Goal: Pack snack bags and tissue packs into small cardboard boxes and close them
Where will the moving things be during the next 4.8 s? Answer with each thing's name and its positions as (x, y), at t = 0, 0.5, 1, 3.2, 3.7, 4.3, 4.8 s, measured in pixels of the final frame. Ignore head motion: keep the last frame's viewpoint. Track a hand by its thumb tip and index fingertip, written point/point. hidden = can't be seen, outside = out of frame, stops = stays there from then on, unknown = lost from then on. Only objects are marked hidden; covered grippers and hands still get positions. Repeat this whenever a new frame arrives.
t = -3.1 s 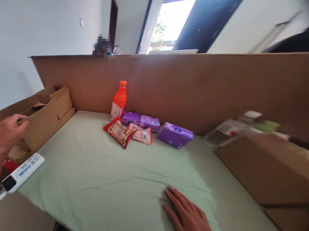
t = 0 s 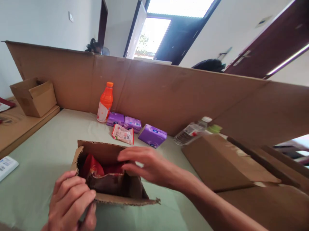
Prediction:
small cardboard box: (112, 175) (112, 174) (111, 173) (140, 170) (229, 191) (215, 158) (175, 146)
pink snack packet: (123, 134) (122, 133) (161, 134) hidden hidden hidden hidden
right hand: (121, 163)/(117, 163) (124, 128)/(124, 128) (167, 136)/(162, 131) (145, 214)/(132, 162) (217, 203)/(215, 173) (203, 153)/(218, 145) (117, 178)/(114, 169)

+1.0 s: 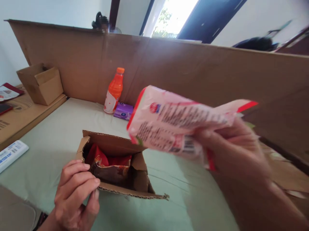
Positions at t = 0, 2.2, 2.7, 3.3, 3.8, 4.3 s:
small cardboard box: (116, 167) (132, 161) (219, 186) (227, 155) (222, 157) (222, 157)
small cardboard box: (42, 84) (42, 84) (42, 84) (42, 84) (42, 84) (50, 88)
left hand: (90, 186)/(100, 185) (108, 151)/(111, 147) (183, 161)/(182, 146) (134, 208)/(143, 197) (67, 110)/(66, 98) (49, 86)/(48, 87)
right hand: (187, 130)/(180, 124) (148, 207)/(138, 155) (230, 204)/(234, 174) (223, 151)/(244, 143) (121, 168)/(117, 160) (120, 166)/(116, 158)

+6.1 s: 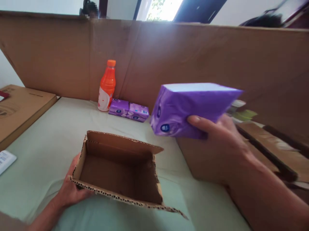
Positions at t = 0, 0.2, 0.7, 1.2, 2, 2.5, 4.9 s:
small cardboard box: (118, 172) (114, 182) (113, 173) (112, 184) (116, 179) (112, 167) (270, 230)
purple tissue pack: (191, 110) (130, 149) (104, 170) (112, 182) hidden hidden hidden
left hand: (95, 188)/(84, 152) (94, 190)/(85, 153) (93, 190)/(83, 156) (84, 189)/(70, 157) (85, 168)/(81, 144) (83, 164)/(90, 157) (153, 173)/(156, 172)
right hand: (184, 116)/(179, 112) (136, 174)/(132, 134) (111, 186)/(108, 164) (123, 177)/(117, 149) (141, 192)/(137, 161) (135, 194)/(128, 156) outside

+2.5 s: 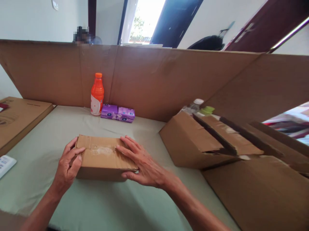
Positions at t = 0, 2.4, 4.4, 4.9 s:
small cardboard box: (102, 158) (229, 198) (263, 208) outside
left hand: (79, 156)/(85, 151) (139, 163)/(142, 163) outside/(215, 220) (171, 216)/(181, 195)
right hand: (121, 176)/(115, 148) outside unknown

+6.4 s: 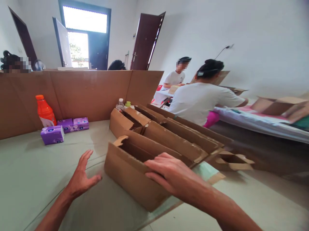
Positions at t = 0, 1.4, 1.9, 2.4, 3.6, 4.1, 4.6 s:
small taped cardboard box: (174, 141) (174, 141) (174, 141) (174, 141) (174, 141) (181, 138) (181, 140)
small cardboard box: (142, 170) (161, 158) (161, 158) (161, 158) (161, 158) (168, 154) (168, 156)
red snack bag: hidden hidden (123, 121) (124, 106) (86, 126) stops
pink snack packet: hidden hidden hidden (119, 109) (73, 130) stops
left hand: (99, 174)/(92, 152) (124, 124)/(133, 114) (119, 127)/(124, 128) (127, 126)/(126, 124) (93, 137)/(94, 132) (166, 131)/(172, 130) (162, 132)/(165, 134)
right hand: (147, 171)/(153, 178) (138, 121)/(135, 125) (122, 126)/(124, 123) (126, 109)/(129, 110) (174, 113)/(180, 118) (168, 136)/(168, 133) (157, 136)/(157, 133)

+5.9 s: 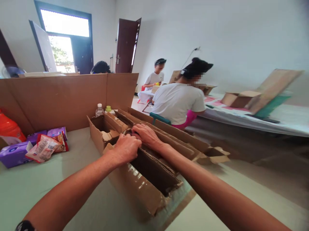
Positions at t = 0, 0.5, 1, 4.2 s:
small taped cardboard box: (167, 148) hidden hidden (160, 141)
small cardboard box: (142, 176) (146, 183) (138, 177) (138, 177)
beige and red nut bag: hidden (159, 140) (67, 138) (44, 127)
left hand: (133, 147)/(137, 149) (135, 147)/(139, 138) (59, 142)/(61, 136) (67, 122)/(66, 121)
right hand: (134, 134)/(132, 134) (157, 131)/(155, 134) (71, 129)/(78, 133) (151, 120)/(152, 124)

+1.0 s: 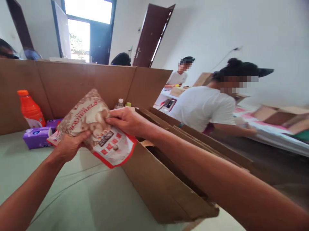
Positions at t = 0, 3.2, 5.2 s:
beige and red nut bag: (99, 128) (68, 114) (56, 121)
left hand: (93, 131)/(92, 126) (92, 112)/(90, 111) (86, 143)/(86, 138)
right hand: (107, 119)/(115, 125) (185, 122)/(185, 127) (117, 122)/(123, 129)

